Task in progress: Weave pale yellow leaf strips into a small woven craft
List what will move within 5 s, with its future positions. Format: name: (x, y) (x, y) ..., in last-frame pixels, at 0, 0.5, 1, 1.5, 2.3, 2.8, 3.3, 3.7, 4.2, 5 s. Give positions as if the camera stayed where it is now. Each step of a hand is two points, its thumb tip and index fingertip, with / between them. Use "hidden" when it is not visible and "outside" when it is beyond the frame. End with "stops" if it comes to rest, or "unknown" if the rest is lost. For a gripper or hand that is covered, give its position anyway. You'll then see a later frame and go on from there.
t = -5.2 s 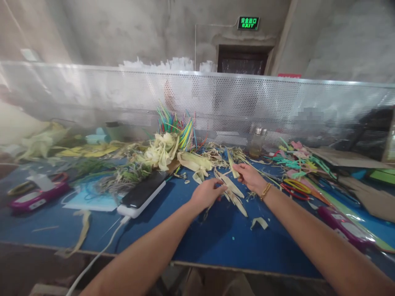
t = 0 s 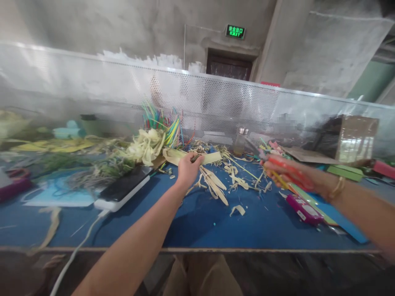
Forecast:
pale yellow leaf strip: (210, 158) (215, 157) (217, 159) (218, 159) (212, 163) (198, 159) (187, 156) (209, 163) (210, 164) (211, 167)
red-handled scissors: (281, 167) (238, 186) (238, 186) (239, 186) (240, 187) (248, 186) stops
left hand: (203, 158)/(201, 162) (208, 158)/(206, 160) (211, 159)/(207, 164) stops
right hand: (266, 163)/(267, 164) (229, 188)/(230, 179) (226, 188)/(228, 178) (227, 188)/(228, 178) (230, 187)/(231, 179) (248, 183)/(253, 180) (219, 177)/(217, 174) (212, 166)/(212, 162) (210, 167)/(211, 165) (214, 166)/(215, 164)

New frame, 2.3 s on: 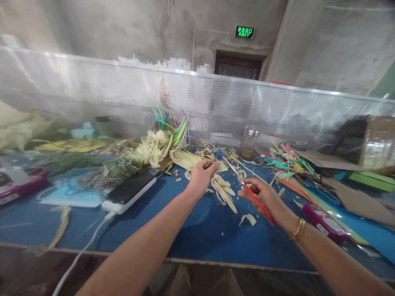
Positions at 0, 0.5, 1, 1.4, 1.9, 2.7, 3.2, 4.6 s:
pale yellow leaf strip: (221, 166) (206, 161) (194, 158) (217, 166) (218, 167) (219, 170) (217, 169) (219, 172)
red-handled scissors: (252, 195) (259, 193) (260, 193) (261, 193) stops
right hand: (240, 193)/(241, 185) (259, 188)/(264, 185) (227, 181)/(225, 177) (220, 169)/(220, 165) (218, 170)/(219, 169) (222, 170)/(223, 167) (222, 170)/(220, 170) (226, 171)/(221, 167)

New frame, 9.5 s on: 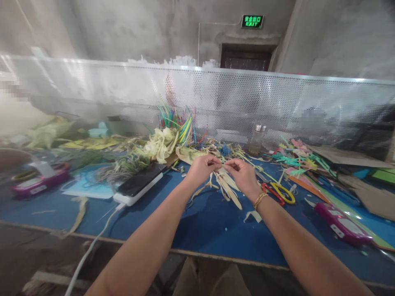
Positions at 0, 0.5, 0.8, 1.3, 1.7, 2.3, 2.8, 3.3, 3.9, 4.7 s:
left hand: (222, 166)/(221, 166) (223, 163)/(220, 162) (221, 163)/(220, 162) (222, 167)/(221, 164) (222, 167)/(220, 165) (220, 168)/(220, 164) (222, 172)/(219, 175) (221, 172)/(222, 173) (220, 171)/(220, 172) (218, 171)/(215, 166)
right hand: (225, 166)/(225, 167) (227, 164)/(228, 163) (228, 164)/(227, 163) (225, 167)/(225, 164) (223, 166)/(224, 166) (224, 167)/(222, 165) (224, 170)/(220, 170) (221, 171)/(222, 171) (223, 171)/(224, 173) (235, 158)/(236, 161)

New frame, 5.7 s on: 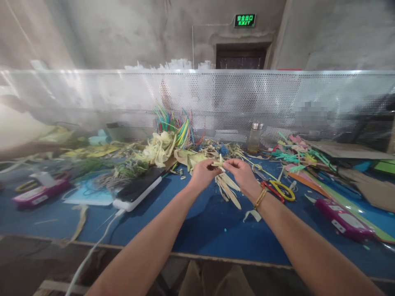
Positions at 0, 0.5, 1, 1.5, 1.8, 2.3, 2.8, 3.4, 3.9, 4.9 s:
pale yellow leaf strip: (220, 162) (221, 162) (220, 164) (218, 165) (221, 167) (222, 167) (220, 170) stops
left hand: (223, 171)/(221, 166) (224, 168)/(222, 165) (224, 168)/(222, 168) (223, 169)/(219, 171) (226, 173)/(221, 175) (225, 168)/(221, 171) (224, 171)/(218, 172) (218, 161)/(219, 170) (224, 170)/(220, 173) (224, 172)/(219, 175)

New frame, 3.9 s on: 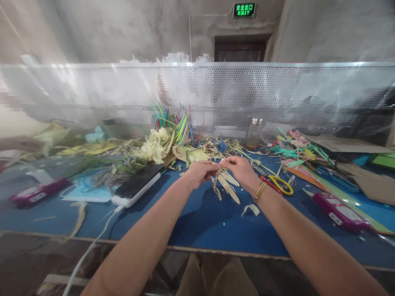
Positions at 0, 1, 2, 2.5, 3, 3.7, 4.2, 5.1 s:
pale yellow leaf strip: (219, 167) (219, 166) (208, 151) (206, 148) (205, 147) (206, 147) (210, 151) (214, 153)
thin leaf fibre tie: hidden hidden hidden hidden (282, 166) (288, 168) (282, 166) (220, 150)
left hand: (223, 166)/(219, 169) (223, 168)/(217, 170) (211, 155)/(206, 156) (207, 153)/(204, 153) (208, 152)/(204, 153) (207, 153)/(204, 153) (213, 156)/(210, 157) (215, 158)/(215, 158)
right hand: (221, 162)/(221, 165) (220, 163)/(221, 166) (295, 184)/(291, 183) (298, 150)/(301, 153) (292, 172)/(298, 173) (296, 174)/(298, 176) (286, 167)/(288, 168) (223, 153)/(221, 152)

